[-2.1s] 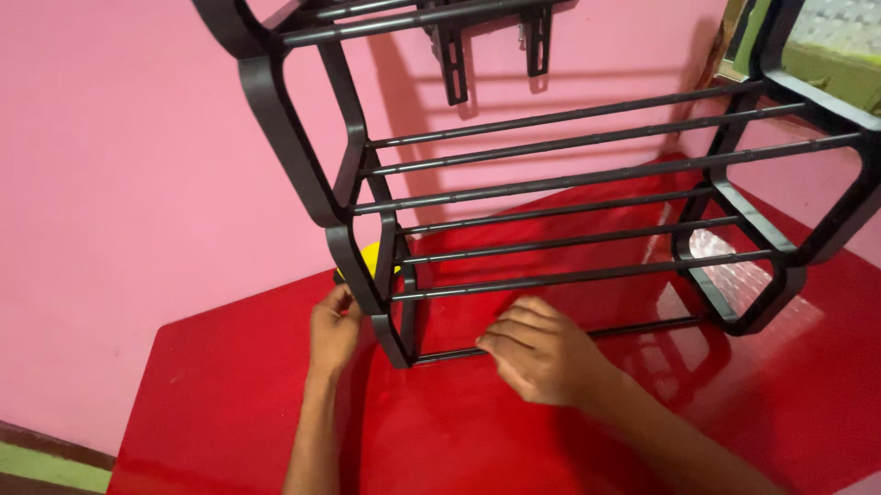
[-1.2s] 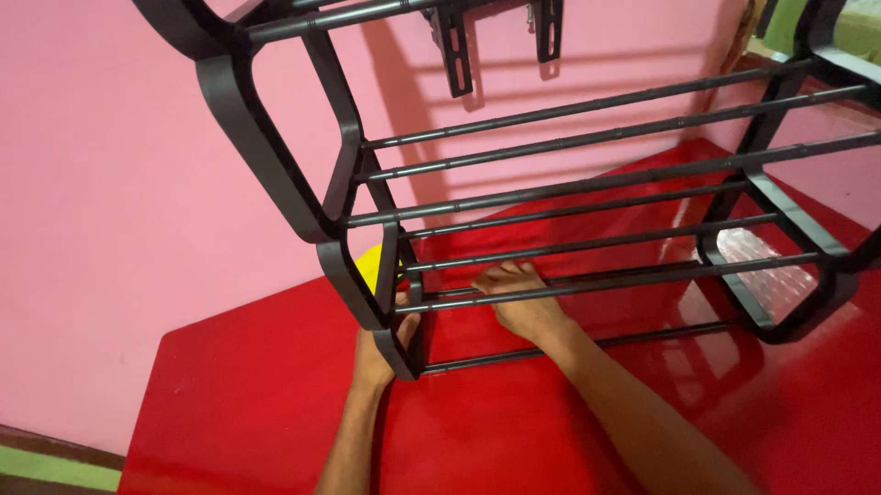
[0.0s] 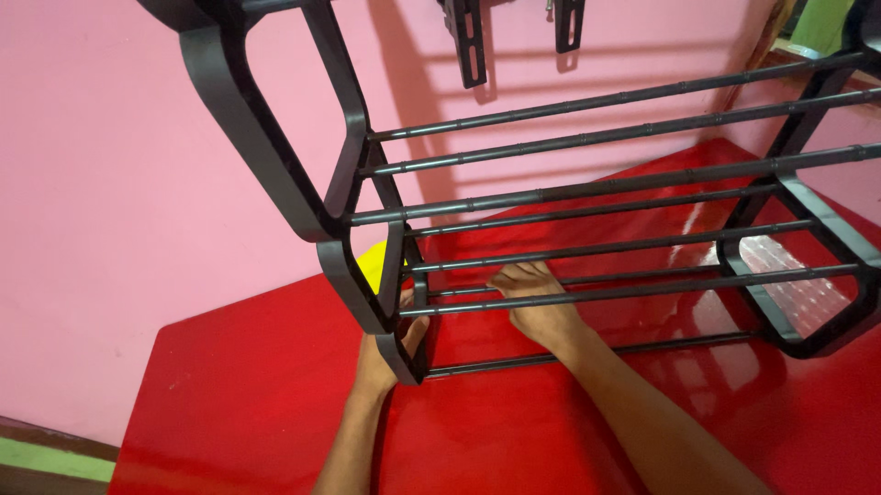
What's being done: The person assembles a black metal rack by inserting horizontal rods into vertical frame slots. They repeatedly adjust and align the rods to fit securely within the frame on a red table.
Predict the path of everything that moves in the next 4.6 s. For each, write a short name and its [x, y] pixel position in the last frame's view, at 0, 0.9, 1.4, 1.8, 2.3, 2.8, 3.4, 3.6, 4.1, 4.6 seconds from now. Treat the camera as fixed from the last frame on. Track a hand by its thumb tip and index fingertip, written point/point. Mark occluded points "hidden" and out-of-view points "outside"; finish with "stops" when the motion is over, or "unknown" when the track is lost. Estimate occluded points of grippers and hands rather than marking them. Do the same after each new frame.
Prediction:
left hand: [425, 316]/[417, 293] [432, 316]/[418, 290] [432, 318]/[422, 293] [431, 316]/[419, 291] [361, 329]/[361, 313] [499, 408]/[488, 404] [639, 307]/[640, 285] [667, 293]/[672, 273] [719, 276]/[709, 254] [709, 266]/[710, 255]
right hand: [503, 288]/[490, 281] [504, 288]/[492, 281] [503, 288]/[489, 281] [503, 288]/[488, 279] [511, 296]/[501, 271] [583, 329]/[571, 296] [835, 385]/[788, 373] [860, 351]/[834, 348] [727, 254]/[721, 235] [733, 252]/[731, 249]

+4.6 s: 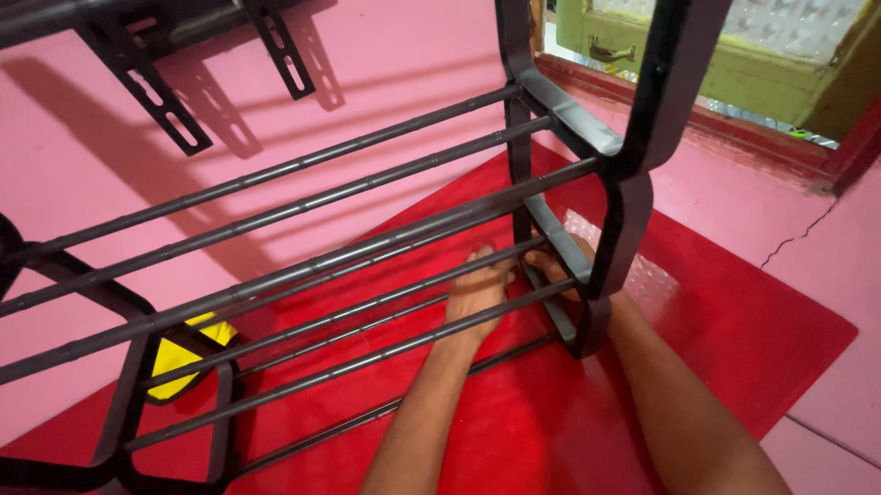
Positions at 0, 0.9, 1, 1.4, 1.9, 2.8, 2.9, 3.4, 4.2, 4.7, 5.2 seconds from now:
left hand: [509, 276]/[509, 264] [509, 277]/[502, 265] [508, 277]/[501, 265] [510, 278]/[501, 265] [510, 275]/[503, 263] [509, 291]/[498, 270] [514, 309]/[506, 297] [540, 338]/[528, 328] [509, 289]/[501, 271] [498, 284]/[500, 278] [496, 284]/[498, 268]

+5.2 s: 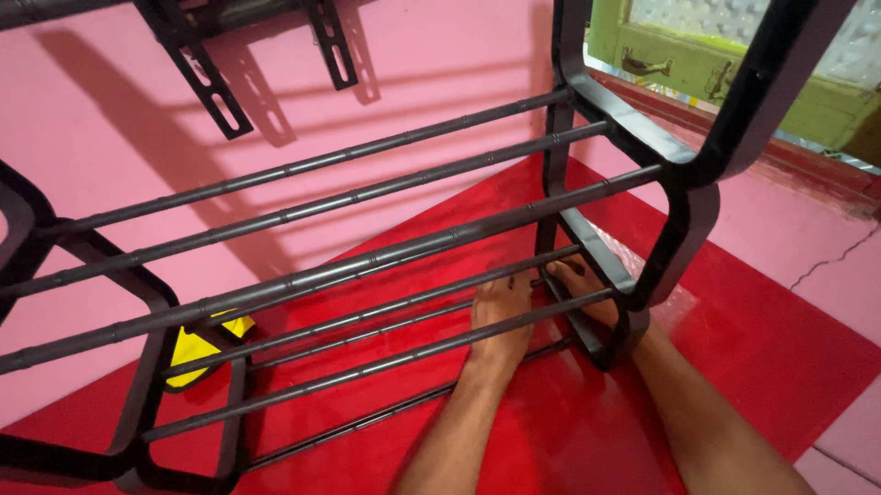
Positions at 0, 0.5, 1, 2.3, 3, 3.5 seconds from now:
black metal rod: [416, 401] [416, 401] [416, 401] [432, 410] [436, 410] [432, 404]
left hand: [521, 291]/[524, 274] [524, 289]/[529, 273] [535, 303]/[530, 281] [566, 366]/[565, 356] [577, 369]/[572, 355] [577, 370]/[573, 355]
right hand: [551, 266]/[549, 266] [550, 269]/[549, 268] [551, 269]/[542, 278] [637, 379]/[614, 319] [625, 376]/[614, 323] [619, 378]/[606, 332]

